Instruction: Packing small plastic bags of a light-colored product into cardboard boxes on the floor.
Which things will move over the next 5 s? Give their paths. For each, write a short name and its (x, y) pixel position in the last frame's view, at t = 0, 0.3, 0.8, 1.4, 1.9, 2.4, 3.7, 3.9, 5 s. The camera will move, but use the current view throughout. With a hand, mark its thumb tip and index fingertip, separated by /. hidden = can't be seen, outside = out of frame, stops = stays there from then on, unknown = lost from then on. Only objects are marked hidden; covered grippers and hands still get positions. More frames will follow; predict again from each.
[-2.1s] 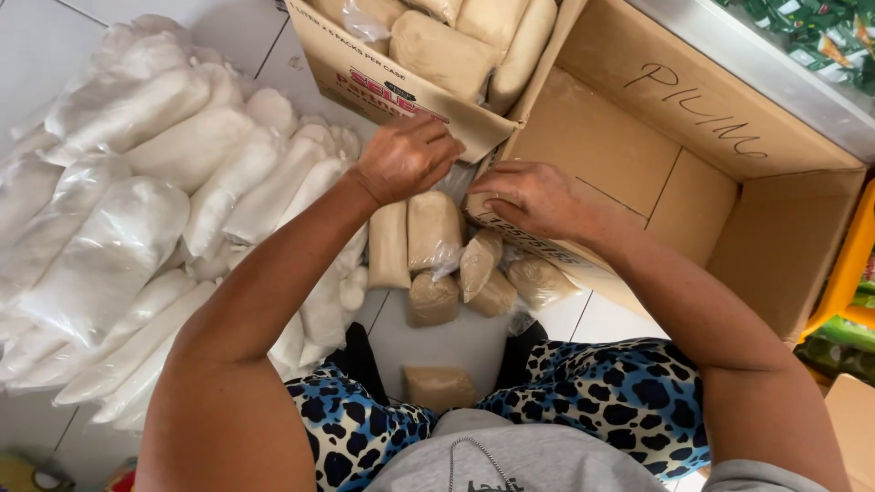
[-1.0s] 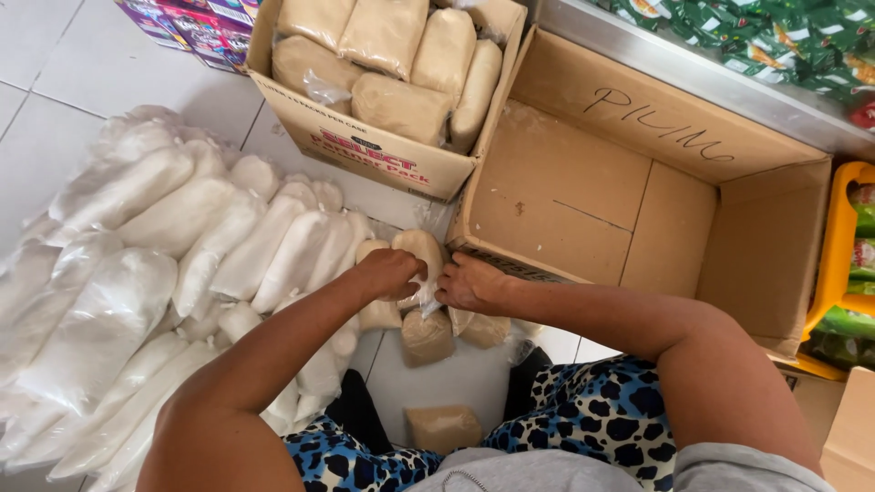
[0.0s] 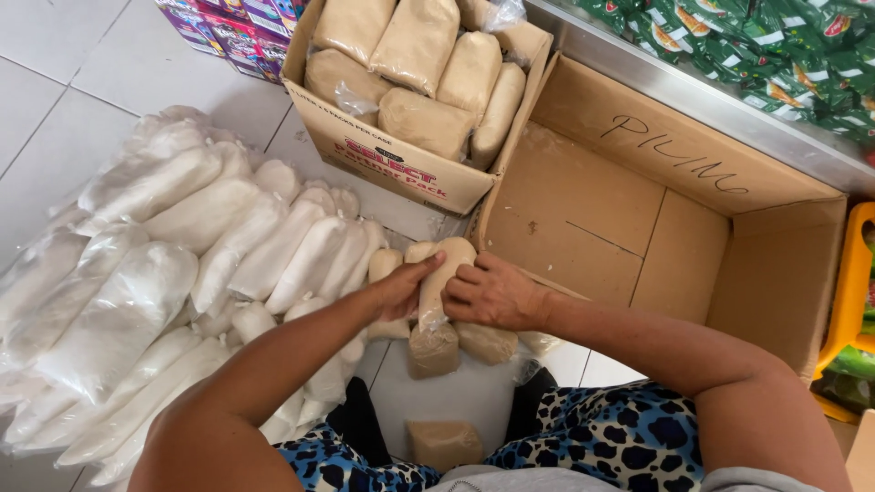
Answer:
tan plastic bag of sugar: (443, 279) (430, 262) (436, 263) (452, 244) (453, 221) (471, 126) (476, 36) (472, 34) (465, 76)
left hand: (443, 252)/(463, 277) (434, 255)/(423, 242) (448, 264)/(436, 230) (457, 275)/(452, 225) (449, 252)/(436, 197) (462, 152)/(443, 127) (464, 109)/(460, 51) (454, 104)/(458, 53) (429, 122)/(409, 92)
right hand: (463, 306)/(453, 300) (449, 324)/(454, 295) (454, 235)/(451, 221) (464, 217)/(462, 203) (461, 215)/(459, 190) (487, 100)/(500, 87) (481, 66)/(510, 28) (480, 74)/(500, 31) (483, 89)/(492, 43)

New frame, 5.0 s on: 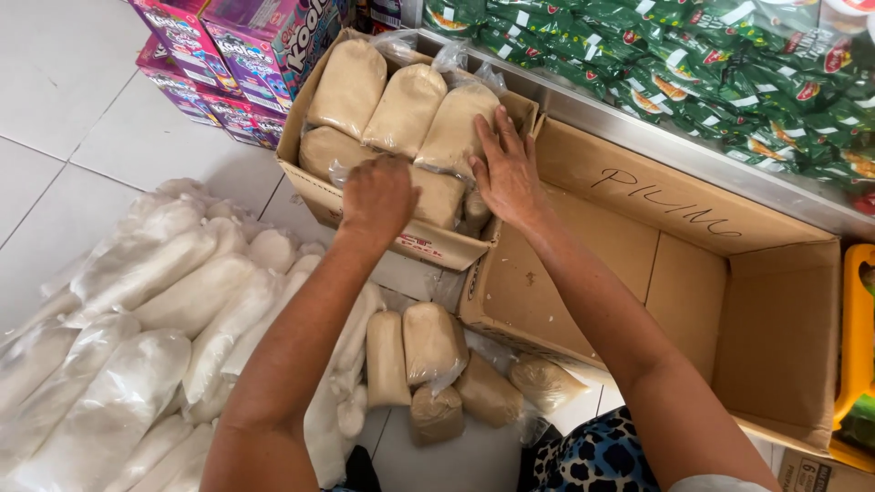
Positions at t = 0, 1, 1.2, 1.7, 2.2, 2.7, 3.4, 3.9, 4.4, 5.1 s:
slim cream plastic bag of sugar: (387, 358) (387, 358) (387, 358) (387, 358) (387, 358) (384, 365) (389, 369) (430, 322) (457, 265) (485, 167)
left hand: (423, 192)/(401, 163) (406, 193)/(374, 205) (407, 193)/(375, 203) (381, 335)/(392, 294) (372, 357)/(387, 310) (371, 360)/(392, 315) (391, 372)/(387, 332) (445, 316)/(440, 235) (455, 332)/(436, 243) (479, 232)/(447, 154)
right hand: (475, 158)/(482, 115) (437, 272)/(422, 257) (432, 297)/(421, 284) (432, 381)/(425, 362) (432, 403)/(422, 389) (429, 374)/(418, 359) (414, 394)/(404, 335) (425, 329)/(424, 284) (461, 260)/(456, 233) (480, 171)/(515, 111)

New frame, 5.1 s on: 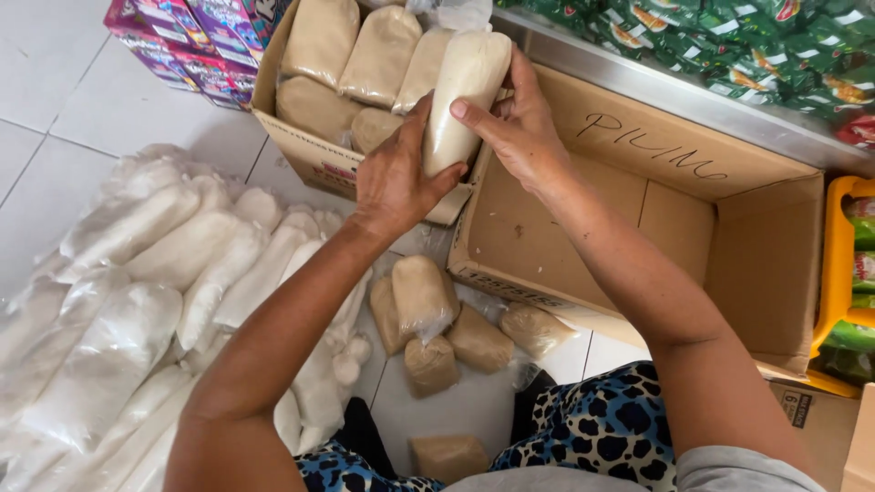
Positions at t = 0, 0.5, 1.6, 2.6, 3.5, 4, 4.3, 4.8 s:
slim cream plastic bag of sugar: (463, 104) (494, 79) (488, 65) (484, 74) (475, 112) stops
left hand: (462, 171)/(425, 89) (485, 147)/(463, 77) (487, 143)/(474, 80) (501, 188)/(490, 126) (438, 290)/(449, 265) (434, 320)/(432, 313) (424, 338)/(425, 331) (444, 355)/(441, 346)
right hand: (458, 106)/(493, 47) (487, 87)/(531, 34) (492, 81)/(514, 37) (484, 91)/(493, 51) (475, 160)/(470, 124) (430, 253)/(417, 248) (451, 318)/(448, 304) (467, 379)/(435, 345)

